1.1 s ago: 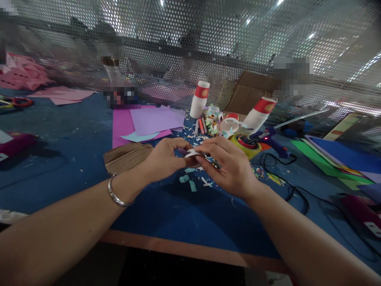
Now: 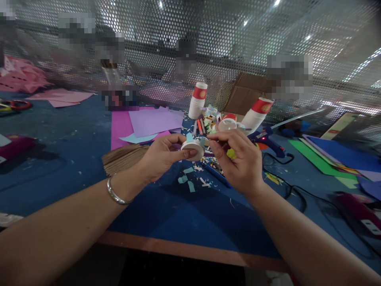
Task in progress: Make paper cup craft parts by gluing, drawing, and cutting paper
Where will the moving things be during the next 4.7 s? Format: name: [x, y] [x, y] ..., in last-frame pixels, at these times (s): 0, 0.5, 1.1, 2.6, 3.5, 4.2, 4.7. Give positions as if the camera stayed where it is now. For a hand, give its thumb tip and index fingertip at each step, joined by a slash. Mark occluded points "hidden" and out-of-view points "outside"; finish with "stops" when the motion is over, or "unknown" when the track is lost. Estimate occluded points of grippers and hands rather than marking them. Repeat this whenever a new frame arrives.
white paper cup base turtle with blue and purple tabs: [192, 149] [195, 152] [196, 152] [196, 158] [193, 150] [191, 146] [191, 145]
left hand: [200, 153]/[192, 149] [203, 157]/[192, 155] [202, 157]/[193, 154] [201, 161]/[192, 160] [198, 146]/[192, 144] [194, 143]/[193, 140] [192, 140]/[191, 142]
right hand: [212, 144]/[207, 142] [204, 143]/[204, 150] [205, 143]/[205, 151] [199, 151]/[200, 154] [201, 148]/[201, 149] [204, 146]/[208, 155] [204, 150]/[211, 159]

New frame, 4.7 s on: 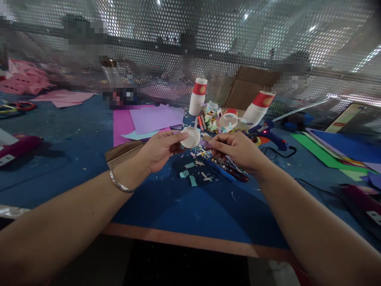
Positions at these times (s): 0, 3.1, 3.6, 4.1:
white paper cup base turtle with blue and purple tabs: [190, 137] [225, 112] [225, 112] hidden
cut red and white paper cup: [229, 120] [269, 88] [258, 102] [263, 99]
left hand: [192, 133]/[191, 136] [182, 129]/[177, 126] stops
right hand: [204, 143]/[211, 153] [270, 75]/[278, 81] [252, 92]/[253, 89] unknown

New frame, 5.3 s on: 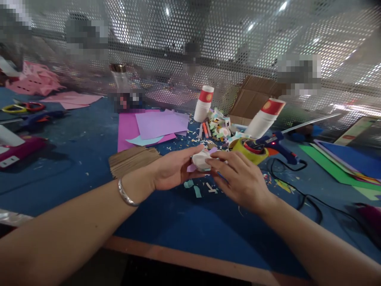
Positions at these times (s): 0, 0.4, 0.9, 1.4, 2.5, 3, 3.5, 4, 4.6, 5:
white paper cup base turtle with blue and purple tabs: [201, 160] [205, 163] [213, 160] [210, 174] [215, 193] stops
blue marker pen: [228, 182] [228, 182] [228, 182] [228, 182] [224, 179] [226, 172] [227, 166] [242, 168] [244, 177] [235, 182]
left hand: [204, 144]/[212, 153] [202, 148]/[213, 161] [206, 143]/[206, 165] [216, 170]/[208, 167] [215, 187]/[206, 181] [216, 175]/[224, 161] [218, 170]/[217, 165] [216, 195]/[210, 174] [217, 211]/[212, 181] [216, 210]/[215, 182]
right hand: [214, 169]/[207, 161] [217, 170]/[214, 163] [222, 161]/[222, 162] [215, 168]/[212, 170] [230, 184]/[238, 187] [231, 180]/[236, 181] [230, 172]/[230, 166] [241, 164]/[243, 165] [239, 174]/[245, 176] [232, 178]/[235, 181]

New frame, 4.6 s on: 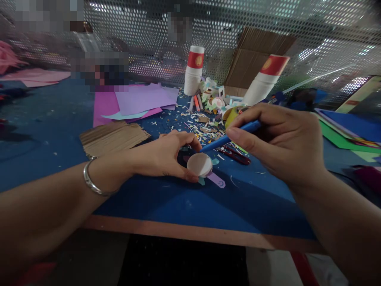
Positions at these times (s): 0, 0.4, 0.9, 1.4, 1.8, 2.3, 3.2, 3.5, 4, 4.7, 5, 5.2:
blue marker pen: [230, 137] [219, 146] [211, 146] [207, 152] [208, 151] [221, 153] [218, 146] [214, 149] [214, 153] [218, 155] [221, 154] [223, 154]
left hand: [202, 183]/[198, 153] [201, 183]/[201, 155] [202, 182]/[199, 156] [203, 182]/[200, 157] [203, 182]/[200, 157] [202, 182]/[200, 157] [202, 183]/[200, 157] [202, 183]/[200, 157] [201, 181]/[201, 156] [202, 183]/[200, 159] stops
right hand: [224, 134]/[231, 137] [216, 142]/[220, 146] [207, 146]/[211, 150] [204, 150]/[210, 157] [206, 148]/[207, 153] [216, 153]/[220, 161] [214, 136]/[218, 149] [211, 139]/[215, 151] [209, 145]/[214, 155] [215, 145]/[219, 157] [217, 144]/[223, 154] [218, 143]/[223, 155]

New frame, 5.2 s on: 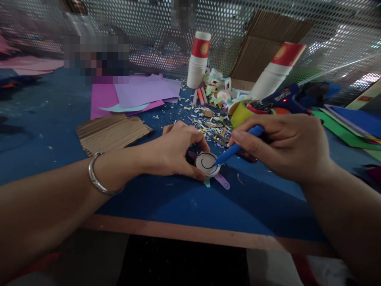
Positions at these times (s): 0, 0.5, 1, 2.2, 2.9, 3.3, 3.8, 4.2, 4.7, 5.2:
blue marker pen: [238, 147] [239, 142] [234, 141] [231, 143] [234, 148] [232, 142] [234, 146] [234, 148] [234, 141] [237, 146]
right hand: [229, 135]/[234, 149] [231, 133]/[238, 146] [227, 130]/[230, 142] [223, 135]/[226, 147] [227, 137]/[230, 150] [224, 133]/[228, 146] [228, 136]/[230, 148] [226, 137]/[230, 151] [227, 131]/[231, 145] [229, 135]/[233, 147]

